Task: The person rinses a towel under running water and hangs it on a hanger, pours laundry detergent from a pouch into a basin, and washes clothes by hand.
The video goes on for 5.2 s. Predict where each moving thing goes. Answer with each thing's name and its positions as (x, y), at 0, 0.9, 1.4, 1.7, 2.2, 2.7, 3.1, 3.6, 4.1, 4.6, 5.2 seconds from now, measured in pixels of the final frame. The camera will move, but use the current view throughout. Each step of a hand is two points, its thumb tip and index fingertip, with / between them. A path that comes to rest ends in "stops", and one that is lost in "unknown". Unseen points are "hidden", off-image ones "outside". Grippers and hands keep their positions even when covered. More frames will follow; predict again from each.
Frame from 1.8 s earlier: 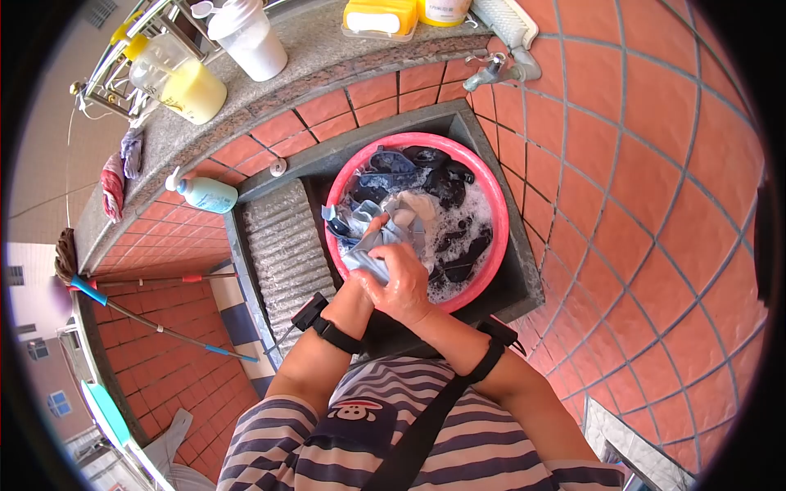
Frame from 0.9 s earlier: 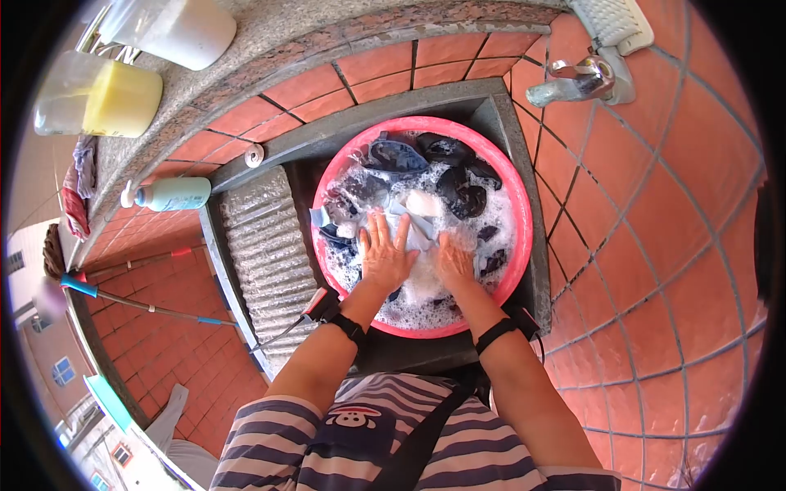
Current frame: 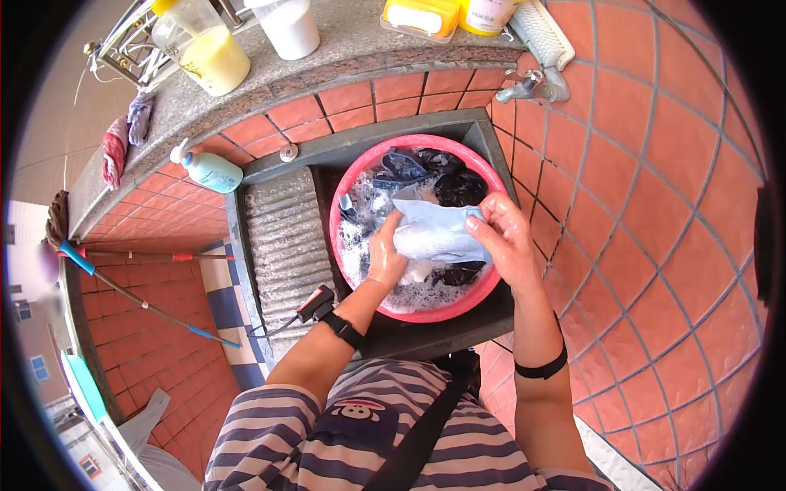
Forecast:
light blue garment: (438, 232) (424, 235) (430, 232) (438, 247) (423, 262) (411, 254) (417, 283) (388, 252) (114, 157) (125, 127) (125, 127)
white garment: (423, 205) (423, 205) (423, 205) (423, 205) (423, 205) (423, 205) (423, 205) (423, 205) (423, 205) (423, 205) (430, 233)
left hand: (417, 235)/(402, 210) (361, 244)/(362, 227) (401, 240)/(417, 265) (420, 221)/(441, 220) (399, 255)/(425, 249) (381, 226)/(382, 217) (428, 298)/(434, 293) (386, 259)/(362, 224) (110, 160)/(86, 161) (129, 131)/(112, 114) (398, 253)/(399, 244)
right hand: (468, 220)/(485, 220) (429, 229)/(438, 218) (429, 224)/(429, 216) (474, 232)/(467, 213) (458, 211)/(428, 205) (433, 234)/(435, 231) (399, 219)/(389, 234) (391, 213)/(384, 220) (305, 243)/(305, 211) (453, 247)/(462, 237) (437, 250)/(439, 244)

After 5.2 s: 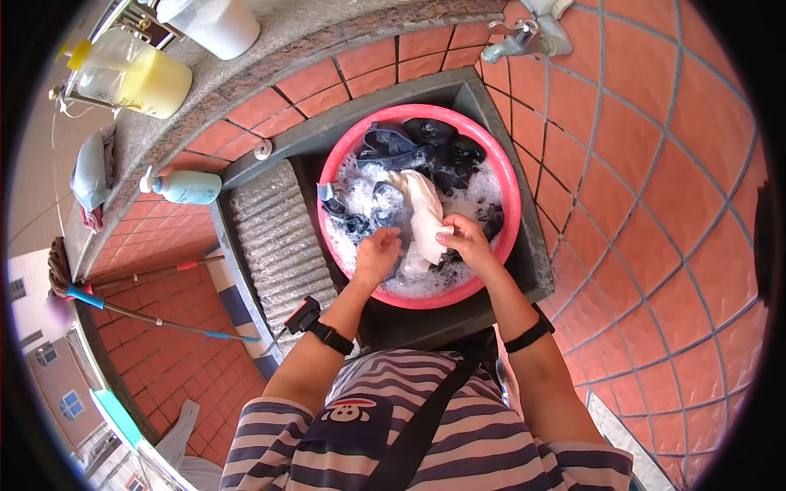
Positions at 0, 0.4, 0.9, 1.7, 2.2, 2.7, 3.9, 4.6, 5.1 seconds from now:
white garment: (425, 218) (452, 250) (326, 262) (268, 248) (273, 242) (274, 238) (249, 278) (249, 252) (243, 258)
left hand: (395, 239)/(396, 229) (392, 216)/(397, 220) (306, 217)/(336, 204) (281, 251)/(270, 246) (275, 230)/(274, 235) (261, 216)/(249, 208) (286, 295)/(287, 286) (248, 213)/(245, 209) (245, 221)/(243, 217)
right hand: (436, 235)/(438, 227) (497, 239)/(490, 219) (425, 170)/(410, 162) (282, 250)/(287, 232) (285, 233)/(291, 218) (269, 212)/(281, 200) (287, 304)/(292, 284) (254, 212)/(261, 197) (252, 214)/(260, 197)

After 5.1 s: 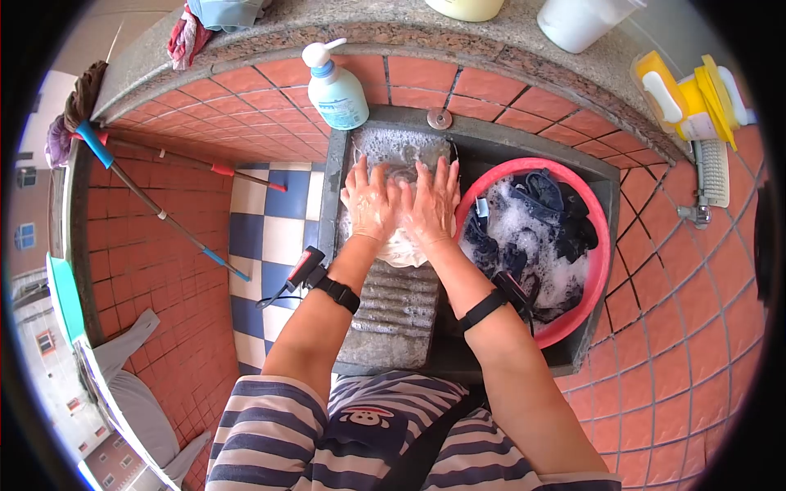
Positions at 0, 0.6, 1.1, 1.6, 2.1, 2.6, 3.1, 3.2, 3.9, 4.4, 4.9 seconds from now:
white garment: (399, 228) (405, 245) (402, 255) (399, 265) (397, 265) (397, 268) (392, 269) (397, 267) (400, 234) (524, 312) (646, 370)
left hand: (389, 180)/(385, 172) (405, 249)/(400, 233) (404, 271)/(407, 260) (403, 271)/(399, 246) (397, 278)/(396, 253) (396, 282)/(390, 262) (401, 299)/(401, 277) (401, 275)/(404, 258) (398, 204)/(390, 203) (463, 272)/(462, 259) (535, 284)/(556, 248)
right hand: (408, 179)/(426, 167) (409, 252)/(418, 234) (409, 274)/(420, 257) (405, 281)/(418, 260) (400, 288)/(417, 260) (397, 293)/(411, 271) (399, 299)/(412, 277) (399, 275)/(411, 260) (415, 212)/(421, 208) (602, 301)/(600, 291) (735, 371)/(726, 367)

